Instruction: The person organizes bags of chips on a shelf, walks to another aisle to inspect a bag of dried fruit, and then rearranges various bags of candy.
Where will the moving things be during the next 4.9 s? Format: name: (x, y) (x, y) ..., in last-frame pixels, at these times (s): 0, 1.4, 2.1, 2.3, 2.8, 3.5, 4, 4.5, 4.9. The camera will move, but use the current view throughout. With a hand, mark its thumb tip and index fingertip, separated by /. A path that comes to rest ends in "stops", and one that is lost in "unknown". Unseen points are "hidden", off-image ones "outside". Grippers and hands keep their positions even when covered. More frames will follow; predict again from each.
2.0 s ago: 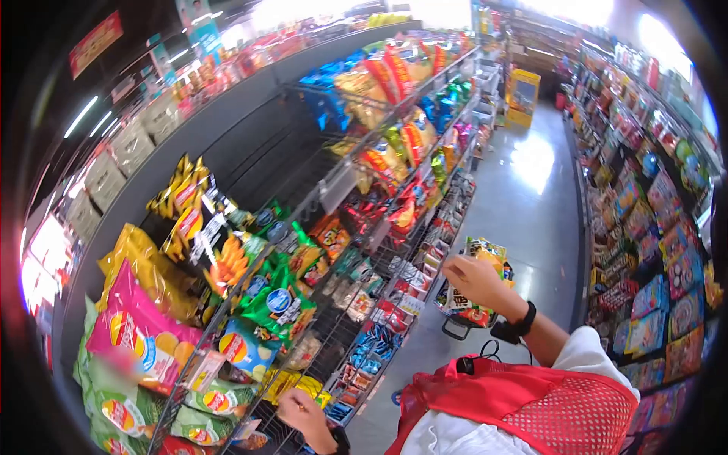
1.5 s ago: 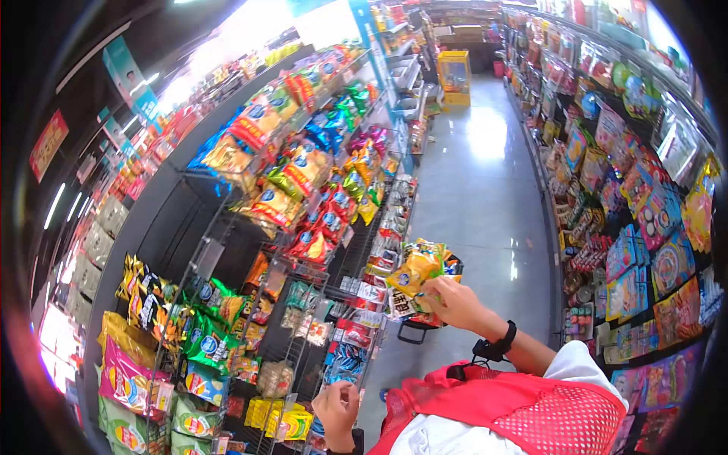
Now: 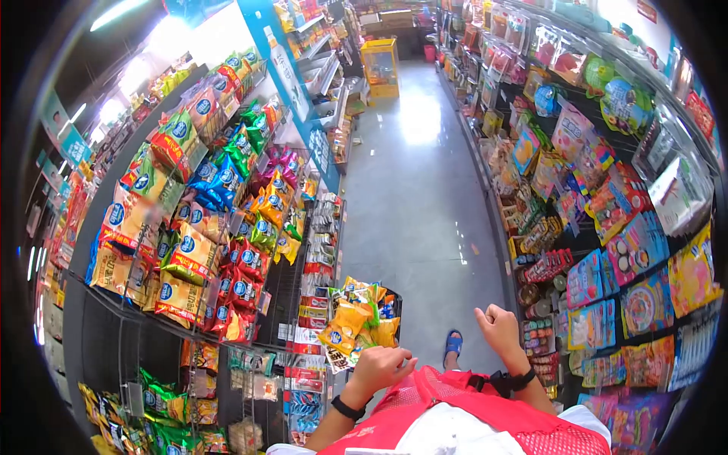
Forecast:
left hand: (414, 361)/(406, 360) (384, 162)/(378, 165) (316, 160)/(313, 162) (307, 147)/(304, 148) (285, 143)/(282, 142) (254, 146)/(250, 142) (264, 122)/(254, 114) (265, 129)/(252, 121) (263, 130)/(251, 122)
right hand: (479, 312)/(492, 324) (438, 154)/(453, 158) (351, 133)/(362, 131) (338, 131)/(348, 130) (315, 130)/(325, 128) (288, 126)/(296, 123) (298, 115)/(307, 114) (301, 113)/(310, 111) (300, 110)/(309, 109)

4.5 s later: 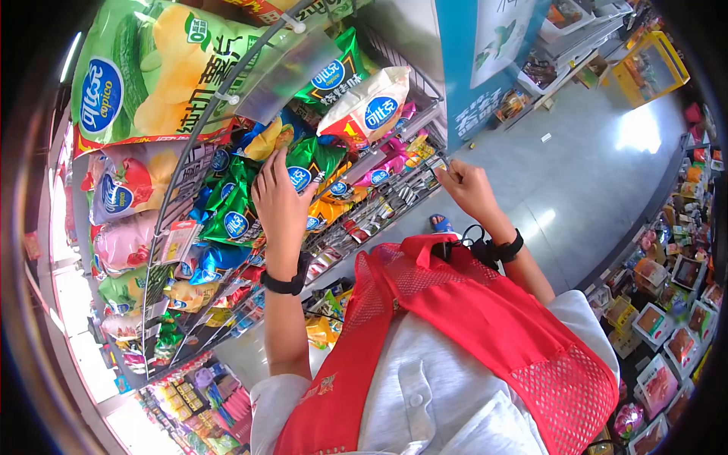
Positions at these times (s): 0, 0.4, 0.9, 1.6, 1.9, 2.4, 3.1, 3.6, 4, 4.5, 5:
left hand: (311, 184)/(283, 150) (308, 183)/(280, 151) (311, 180)/(282, 140) (326, 179)/(280, 146) (327, 178)/(283, 146) (324, 179)/(283, 149) (315, 181)/(275, 152) (374, 246)/(369, 233) (379, 326)/(373, 320) (415, 351)/(414, 346) (432, 302)/(428, 297)
right hand: (437, 171)/(462, 183) (444, 160)/(465, 173) (466, 156)/(485, 163) (393, 142)/(370, 109) (391, 138)/(369, 108) (399, 152)/(380, 117) (468, 179)/(467, 163) (514, 251)/(520, 237) outside unknown

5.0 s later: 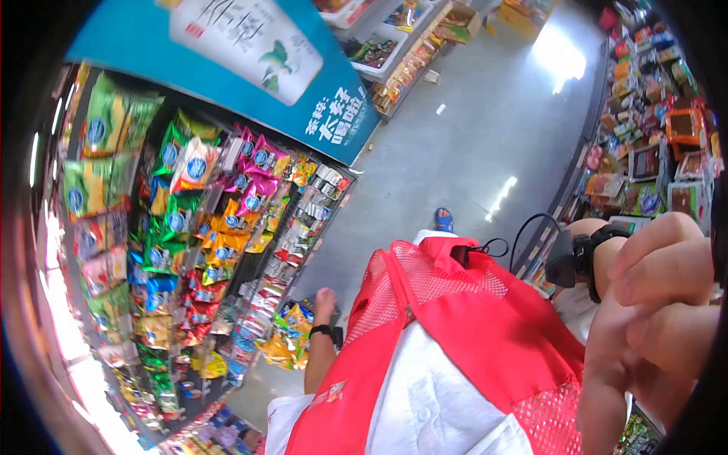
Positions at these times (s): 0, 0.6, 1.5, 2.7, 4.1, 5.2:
left hand: (331, 292)/(329, 289) (357, 234)/(349, 229) (403, 113)/(403, 119) (506, 41)/(500, 41) (464, 13)/(463, 16) (563, 92)/(559, 96)
right hand: (561, 426)/(634, 387) (609, 131)/(615, 123) outside (663, 84)/(665, 83) outside outside

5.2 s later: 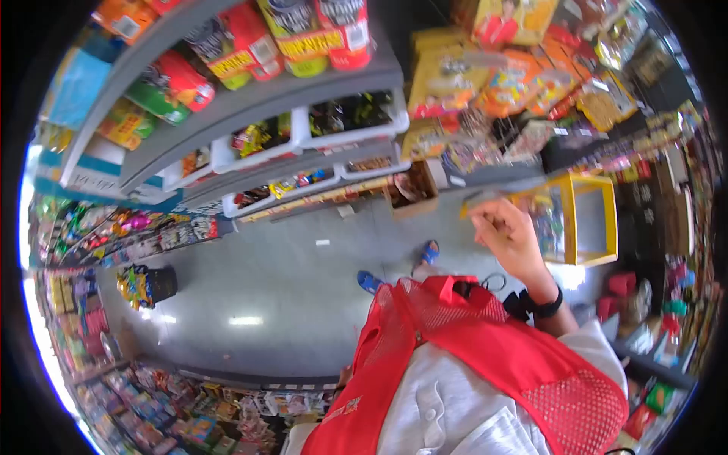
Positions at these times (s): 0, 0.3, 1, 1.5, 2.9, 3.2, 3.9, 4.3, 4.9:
left hand: (356, 364)/(353, 361) (330, 294)/(333, 296) (424, 108)/(417, 93) (433, 93)/(427, 70) (415, 106)/(397, 93) (429, 116)/(414, 103) (416, 125)/(401, 109) (432, 114)/(418, 98) (436, 143)/(419, 125)
right hand: (476, 221)/(473, 215) (456, 232)/(455, 222) (500, 102)/(500, 79) (491, 86)/(494, 61) (509, 93)/(509, 80) (529, 89)/(535, 68) (525, 86)/(536, 58) (533, 102)/(541, 81) (517, 109)/(514, 96)

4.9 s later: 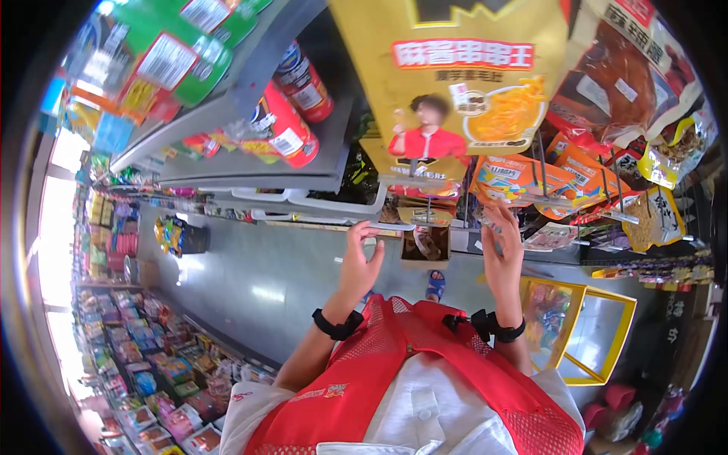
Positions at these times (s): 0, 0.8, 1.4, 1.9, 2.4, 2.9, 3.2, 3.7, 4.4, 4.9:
left hand: (381, 243)/(368, 223) (252, 318)/(242, 306) (224, 334)/(219, 327) (197, 304)/(193, 297) (186, 294)/(181, 287) (157, 291)/(153, 285) (154, 306)/(151, 303) (145, 305)/(143, 303) (126, 272)/(125, 271) (119, 275)/(118, 274)
right hand: (486, 230)/(487, 212) (280, 307)/(275, 299) (210, 305)/(208, 299) (199, 246)/(198, 241) (189, 227)/(188, 224) (158, 245)/(159, 242) (144, 260)/(146, 249) (136, 253)/(138, 243) (138, 229)/(140, 223) (123, 237)/(125, 231)

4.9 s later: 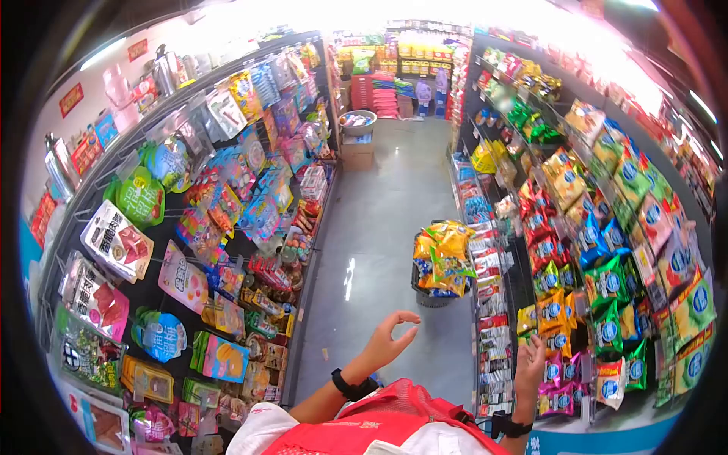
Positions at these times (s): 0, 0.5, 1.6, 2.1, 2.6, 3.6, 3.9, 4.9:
left hand: (415, 331)/(416, 320) (328, 283)/(327, 276) (355, 172)/(353, 166) (324, 138)/(323, 135) (305, 131)/(305, 130) (286, 82)/(279, 70) (274, 82)/(268, 69) (275, 81)/(266, 69)
right hand: (524, 348)/(533, 338) (459, 272)/(468, 259) (434, 194)/(436, 190) (403, 151)/(406, 148) (384, 137)/(387, 135) (382, 118)/(383, 117) (373, 111)/(374, 109) (333, 74)/(327, 71)

